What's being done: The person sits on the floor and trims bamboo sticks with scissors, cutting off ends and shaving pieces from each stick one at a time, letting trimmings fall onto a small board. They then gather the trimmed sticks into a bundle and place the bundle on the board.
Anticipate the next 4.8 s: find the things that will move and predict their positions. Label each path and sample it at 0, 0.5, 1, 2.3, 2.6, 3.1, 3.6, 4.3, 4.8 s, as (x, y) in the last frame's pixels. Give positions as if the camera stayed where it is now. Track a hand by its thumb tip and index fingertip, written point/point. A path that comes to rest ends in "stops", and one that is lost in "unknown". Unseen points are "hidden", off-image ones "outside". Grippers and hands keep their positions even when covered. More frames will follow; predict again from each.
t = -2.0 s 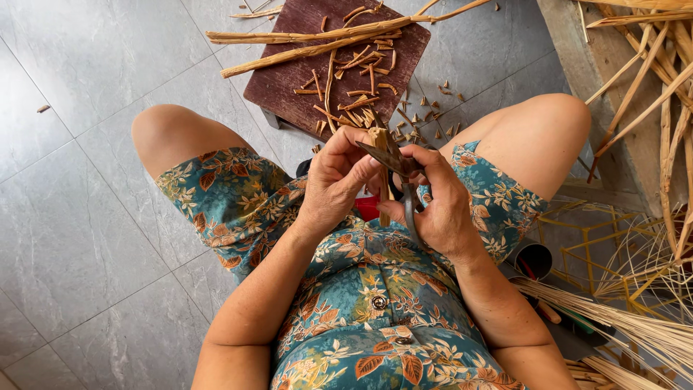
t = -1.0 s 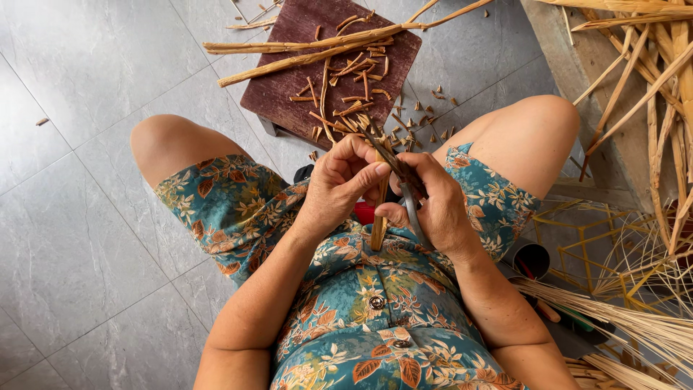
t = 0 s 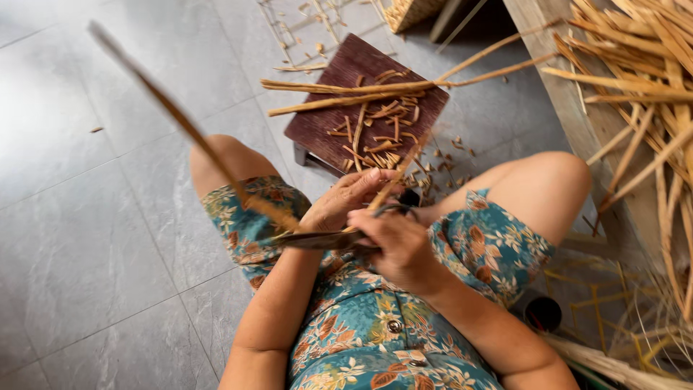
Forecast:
metal scissors: (344, 238) (448, 207) (446, 197) hidden (500, 179) (467, 186) (454, 192) (424, 223) (424, 220)
long tan stick: (284, 220) (290, 238) (292, 240) hidden hidden hidden hidden hidden hidden
long tan stick: (379, 96) (379, 96) (379, 96) (379, 96) (371, 106) (378, 138) (367, 200) (400, 217) (407, 216)
left hand: (370, 167)/(387, 170) (365, 174)/(385, 179) (373, 186)/(389, 195) (306, 132)/(300, 130) (281, 109)/(284, 124) (281, 129)/(284, 134) (324, 156)/(332, 150) (403, 200)/(396, 185) (399, 200)/(400, 189)
right hand: (366, 235)/(361, 216) (420, 220)/(434, 190) (424, 208)/(434, 192) unknown

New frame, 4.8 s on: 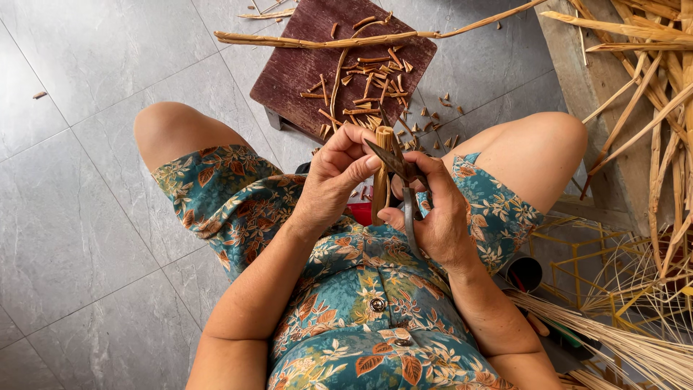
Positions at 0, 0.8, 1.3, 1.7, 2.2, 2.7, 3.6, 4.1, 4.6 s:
metal scissors: (405, 182) (407, 182) (384, 162) (303, 221) (469, 144) (483, 146) (680, 77) (645, 99) (450, 111)
long tan stick: (381, 179) (384, 185) (308, 154) (306, 241) (307, 177) (303, 186) (577, 29) hidden hidden
long tan stick: (377, 40) (377, 40) (377, 40) (377, 40) (377, 40) (377, 40) (377, 40) (377, 40) (375, 22)
left hand: (375, 158)/(376, 145) (382, 157)/(382, 152) (254, 114)/(263, 109) (374, 151)/(386, 138) (339, 140)/(350, 136) (343, 157)/(350, 160) (338, 130)/(348, 120) (284, 57)/(277, 44) (254, 7)/outside
right hand: (377, 214)/(407, 157) (381, 207)/(404, 163) (370, 182)/(384, 152) (333, 220)/(316, 198) (442, 157)/(453, 130) (454, 151)/(466, 135) (668, 79)/outside (610, 105)/(633, 97) (439, 125)/(444, 110)

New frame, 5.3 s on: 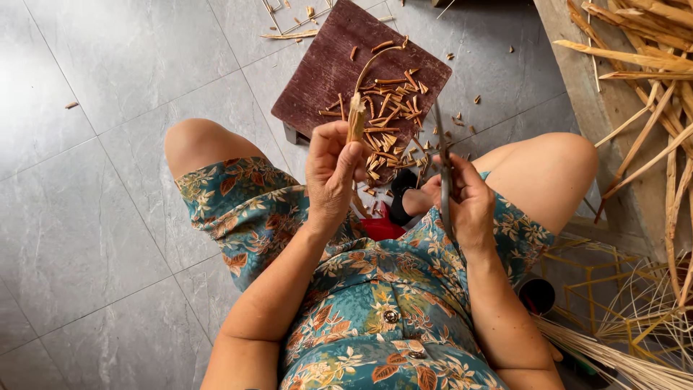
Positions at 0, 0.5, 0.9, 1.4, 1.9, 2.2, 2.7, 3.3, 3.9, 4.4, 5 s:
metal scissors: (444, 171) (410, 194) (402, 191) (431, 189) (383, 190) (322, 259) (460, 193) (442, 222) (556, 161) outside (469, 166)
long tan stick: (355, 152) (380, 183) (380, 180) (378, 185) (283, 187) (308, 280) (298, 235) (319, 238) (428, 124) hidden hidden
thin curved stick: (360, 81) (360, 81) (360, 81) (360, 81) (360, 81) (360, 81) (360, 81) (360, 81) (360, 81) (360, 81) (365, 109)
left hand: (354, 141)/(353, 129) (375, 167)/(382, 157) (375, 166)/(375, 162) (370, 162)/(375, 164) (158, 139)/(171, 133) (377, 165)/(388, 162) (361, 172)/(375, 160) (387, 192)/(401, 189) (366, 172)/(373, 162) (347, 167)/(362, 152) (307, 136)/(314, 128)
right hand: (430, 186)/(440, 157) (385, 234)/(412, 175) (378, 224)/(410, 174) (399, 214)/(418, 179) (382, 210)/(393, 187) (351, 252)/(333, 234) (435, 206)/(446, 176) (416, 223)/(428, 201) (555, 184)/(584, 163) outside (449, 168)/(457, 151)

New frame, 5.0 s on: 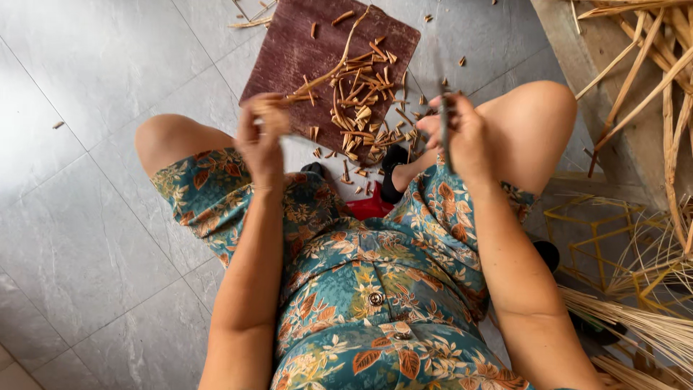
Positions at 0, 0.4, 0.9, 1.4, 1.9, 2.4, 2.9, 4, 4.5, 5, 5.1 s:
metal scissors: (445, 119) (381, 118) (606, 121) (608, 89) (613, 54) (392, 125) (369, 183) (373, 120) (422, 59) (380, 40) (381, 45)
thin curved stick: (330, 74) (337, 97) (567, 84) (556, 67) (547, 59) (413, 99) (312, 150) (313, 48) (318, 56) (323, 60) (322, 55)
pile of small stick trimmings: (360, 100) (360, 100) (367, 82) (374, 51) (404, 113) stops
left hand: (267, 109)/(273, 100) (326, 98)/(335, 96) (357, 85)/(330, 53) outside (434, 118)/(437, 85) (392, 123)/(391, 118) (271, 128)/(282, 111) (339, 52)/(322, 12) (353, 84)/(336, 47) outside outside
right hand: (424, 125)/(430, 105) (371, 146)/(383, 116) (597, 91)/(615, 78) (590, 66)/(598, 61) (559, 47)/(570, 39) (394, 147)/(404, 104) (358, 194)/(356, 163) (362, 125)/(373, 105) (401, 74)/(414, 58) (361, 38)/(369, 39) (363, 46)/(374, 42)

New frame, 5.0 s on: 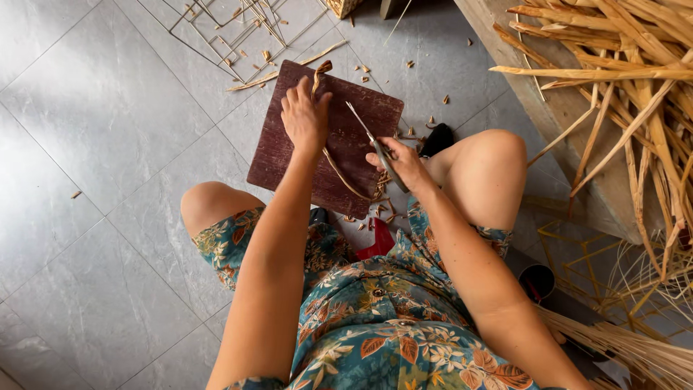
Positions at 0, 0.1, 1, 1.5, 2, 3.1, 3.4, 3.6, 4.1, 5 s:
metal scissors: (377, 147) (378, 151) (427, 177) (390, 204) (363, 192) (414, 228) (397, 228) (399, 216) (462, 70) outside
thin curved stick: (325, 152) (323, 146) (372, 167) (364, 183) (324, 164) (309, 152) (310, 155) (307, 154) (307, 144) (306, 128)
left hand: (330, 91)/(306, 74) (328, 82)/(314, 75) (382, 149)/(379, 144) (347, 133)/(353, 134) (320, 118)/(295, 93) (333, 142)/(307, 123) (334, 146)/(308, 125) (335, 147)/(308, 125) (335, 139)/(307, 117) (335, 131)/(308, 109)
right hand: (360, 153)/(366, 141) (363, 159)/(370, 144) (417, 185)/(415, 168) (375, 216)/(378, 192) (353, 203)/(362, 180) (417, 221)/(405, 227) (399, 210)/(390, 224) (395, 210)/(389, 219) (449, 82)/(467, 63) (351, 108)/(358, 101)

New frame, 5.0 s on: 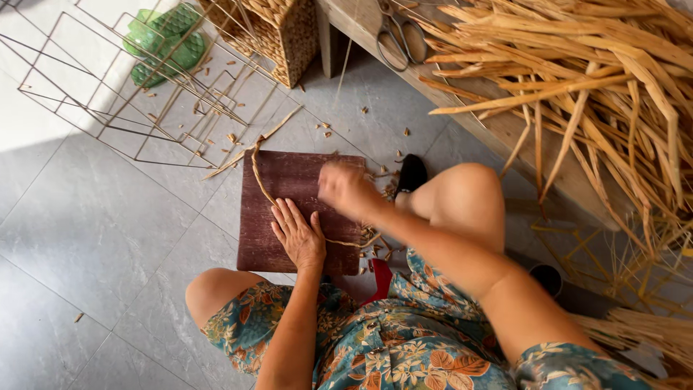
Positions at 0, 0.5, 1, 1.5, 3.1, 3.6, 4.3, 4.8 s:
thin curved stick: (287, 214) (302, 228) (302, 236) (308, 230) stops
bundle of tan sticks: hidden hidden hidden hidden outside (516, 204) (367, 219) (366, 192)
left hand: (315, 208)/(285, 194) (306, 203)/(282, 191) (293, 193)/(274, 169) (305, 231)/(292, 214) (425, 256)/(429, 234) (495, 249)/(472, 197) (380, 237)/(340, 199) (375, 218)/(340, 185)
right hand: (324, 187)/(329, 179) (350, 261)/(354, 258) (357, 267)/(362, 254) (595, 109)/outside outside (486, 236)/(479, 227) (362, 269)/(352, 213) (346, 238)/(337, 201)

